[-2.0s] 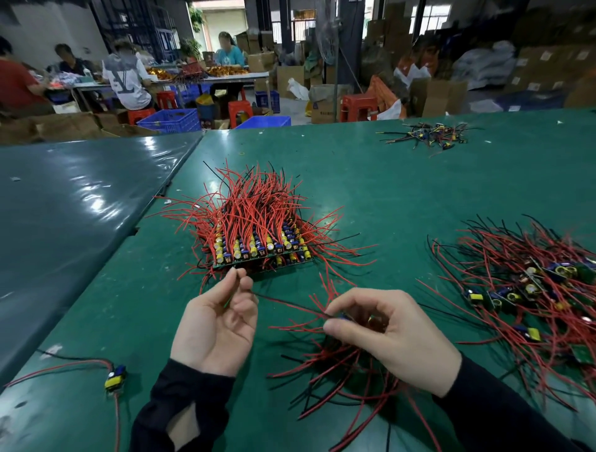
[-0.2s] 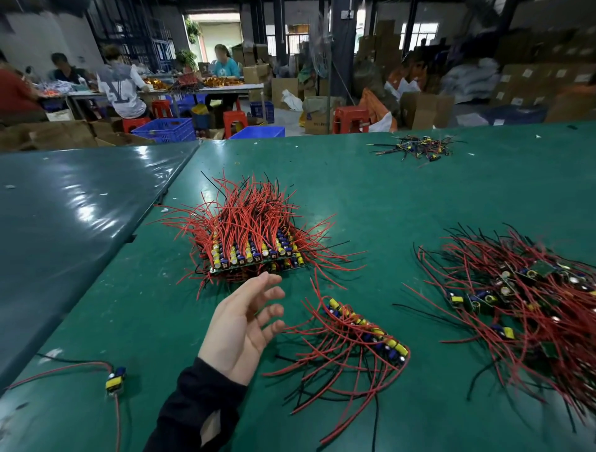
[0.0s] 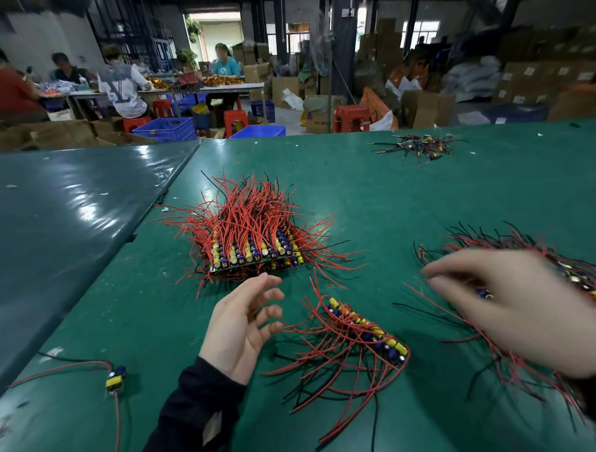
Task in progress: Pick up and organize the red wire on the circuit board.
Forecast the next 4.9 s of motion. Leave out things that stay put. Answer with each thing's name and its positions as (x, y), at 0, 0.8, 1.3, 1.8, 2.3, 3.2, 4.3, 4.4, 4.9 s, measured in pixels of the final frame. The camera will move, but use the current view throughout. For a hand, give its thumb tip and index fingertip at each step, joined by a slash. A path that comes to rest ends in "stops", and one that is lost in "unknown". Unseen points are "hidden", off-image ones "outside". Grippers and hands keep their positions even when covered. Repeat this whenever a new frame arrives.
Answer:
strip of joined circuit boards with red and black wires: (368, 332) (341, 317) (346, 318) (349, 321) (351, 322) (401, 311) stops
small circuit board with red and black wires: (333, 307) (314, 306) (314, 308) (312, 312) (305, 314) (253, 272) (324, 306) (324, 307) (325, 322)

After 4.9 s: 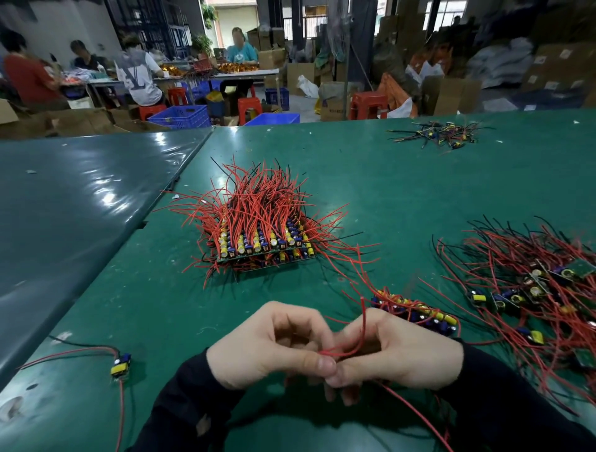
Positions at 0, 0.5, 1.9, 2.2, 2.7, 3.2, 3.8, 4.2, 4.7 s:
small circuit board with red and black wires: (335, 313) (336, 330) (342, 344) (345, 340) (338, 353) (337, 364) (333, 383) stops
left hand: (345, 371)/(337, 354) (336, 331)/(318, 313) (337, 308)/(329, 305) (327, 302)/(328, 298) (313, 298)/(317, 297) (303, 294)/(305, 280) (291, 291)/(293, 284) (287, 288)/(287, 276) (275, 277)/(276, 273)
right hand: (322, 377)/(318, 381) (332, 337)/(324, 342) (321, 316)/(321, 340) (323, 314)/(325, 337) (316, 324)/(323, 352) (312, 335)/(320, 361) (305, 351)/(314, 380) (306, 356)/(313, 382) (304, 357)/(310, 383)

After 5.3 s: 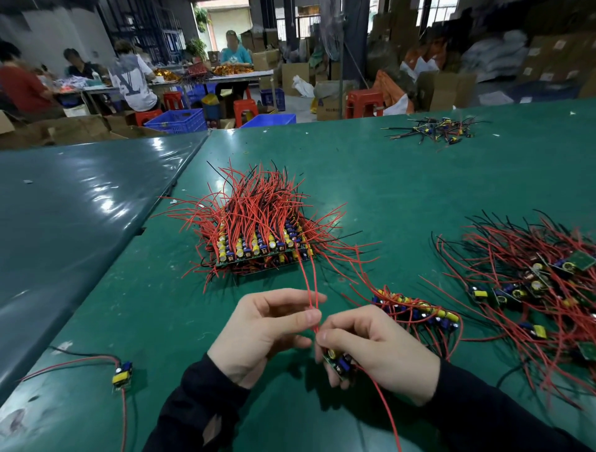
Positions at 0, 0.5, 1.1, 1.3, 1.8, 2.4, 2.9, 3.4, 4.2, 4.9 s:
small circuit board with red and black wires: (339, 361) (337, 379) (335, 327) (340, 292) (314, 290) (324, 304) (329, 317) (326, 336) (332, 340) (345, 344)
left hand: (320, 321)/(328, 303) (281, 286)/(289, 287) (272, 271)/(294, 267) (330, 333)/(338, 328) (301, 290)/(307, 286) (317, 297)/(325, 290) (329, 304)/(338, 292) (331, 317)/(327, 305) (327, 312)/(326, 305) (334, 305)/(330, 300)
right hand: (313, 335)/(317, 361) (303, 351)/(314, 382) (324, 303)/(307, 313) (347, 279)/(339, 280) (327, 305)/(333, 306) (317, 324)/(318, 318) (315, 323)/(323, 339) (313, 343)/(313, 356) (315, 325)/(315, 338) (322, 322)/(334, 348)

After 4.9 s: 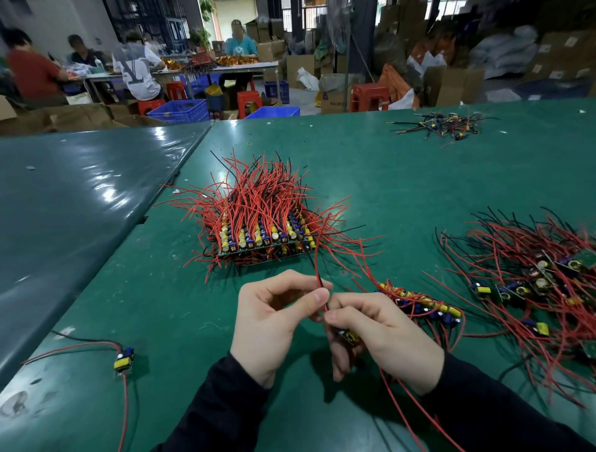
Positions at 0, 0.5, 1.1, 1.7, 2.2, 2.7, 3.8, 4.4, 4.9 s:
small circuit board with red and black wires: (347, 336) (344, 341) (341, 349) (341, 363) (346, 363) (346, 372) (338, 358) (321, 321) (553, 241)
left hand: (337, 297)/(333, 291) (318, 291)/(318, 276) (309, 286)/(308, 273) (298, 285)/(297, 275) (287, 275)/(287, 265) (282, 273)/(289, 257) (248, 258)/(250, 254) (230, 252)/(228, 245) (243, 256)/(245, 252)
right hand: (325, 313)/(336, 339) (319, 319)/(330, 344) (314, 329)/(333, 354) (312, 345)/(327, 368) (315, 347)/(333, 368) (311, 357)/(331, 379) (305, 331)/(301, 348) (321, 329)/(311, 333) outside

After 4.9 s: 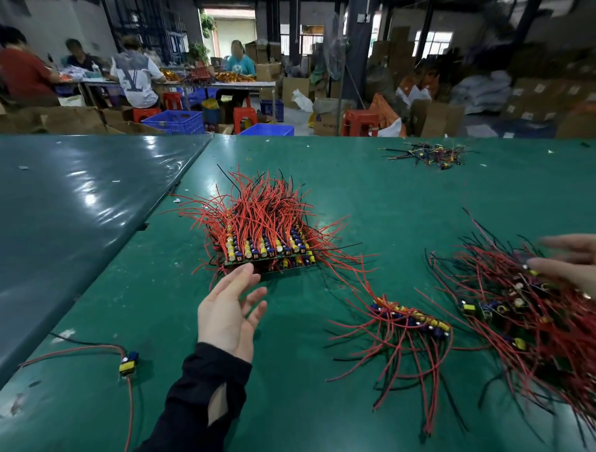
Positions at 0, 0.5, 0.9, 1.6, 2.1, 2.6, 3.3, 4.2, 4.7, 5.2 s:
strip of joined circuit boards with red and black wires: (411, 319) (411, 319) (386, 312) (355, 312) (361, 313) (365, 317) (362, 311) (365, 312) (365, 315) (376, 321)
small circuit board with red and black wires: hidden hidden hidden (323, 307) (330, 311) (333, 315) (329, 308) (329, 308) (329, 312) (290, 290)
left hand: (251, 266)/(253, 263) (257, 269)/(264, 264) (272, 276)/(285, 272) (328, 309)/(330, 310) (331, 314)/(336, 314) (340, 308)/(341, 330) (328, 311)/(329, 310) (334, 313)/(330, 309) (332, 316)/(330, 314) (290, 289)/(291, 286)
right hand: (565, 259)/(579, 242) (463, 243)/(491, 273) (368, 323)/(374, 308) (332, 318)/(335, 314) (345, 323)/(343, 322) (350, 323)/(347, 322) (349, 316)/(340, 309) (343, 321)/(345, 316) (344, 326)/(343, 320) (347, 333)/(346, 322)

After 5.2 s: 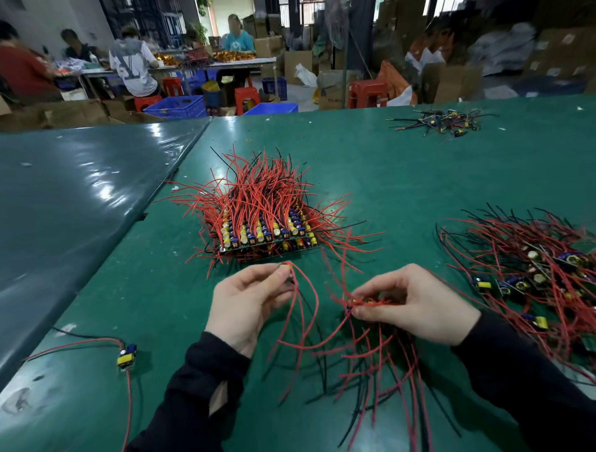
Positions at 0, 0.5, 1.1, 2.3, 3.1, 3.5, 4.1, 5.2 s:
strip of joined circuit boards with red and black wires: (377, 305) (377, 321) stops
small circuit board with red and black wires: (288, 275) (311, 279) (231, 245) (333, 297) (336, 338) (351, 329) (354, 326) (355, 327)
left hand: (288, 273)/(289, 270) (323, 288)/(322, 265) (223, 237)/(238, 232) (330, 278)/(329, 278) (317, 278)/(334, 284) (317, 275)/(337, 280) (306, 267)/(317, 287) (285, 262)/(306, 267)
right hand: (349, 317)/(349, 305) (360, 275)/(349, 266) (330, 325)/(321, 293) (330, 306)/(335, 313) (325, 324)/(340, 330) (334, 303)/(346, 327) (323, 315)/(341, 337) (327, 317)/(336, 336)

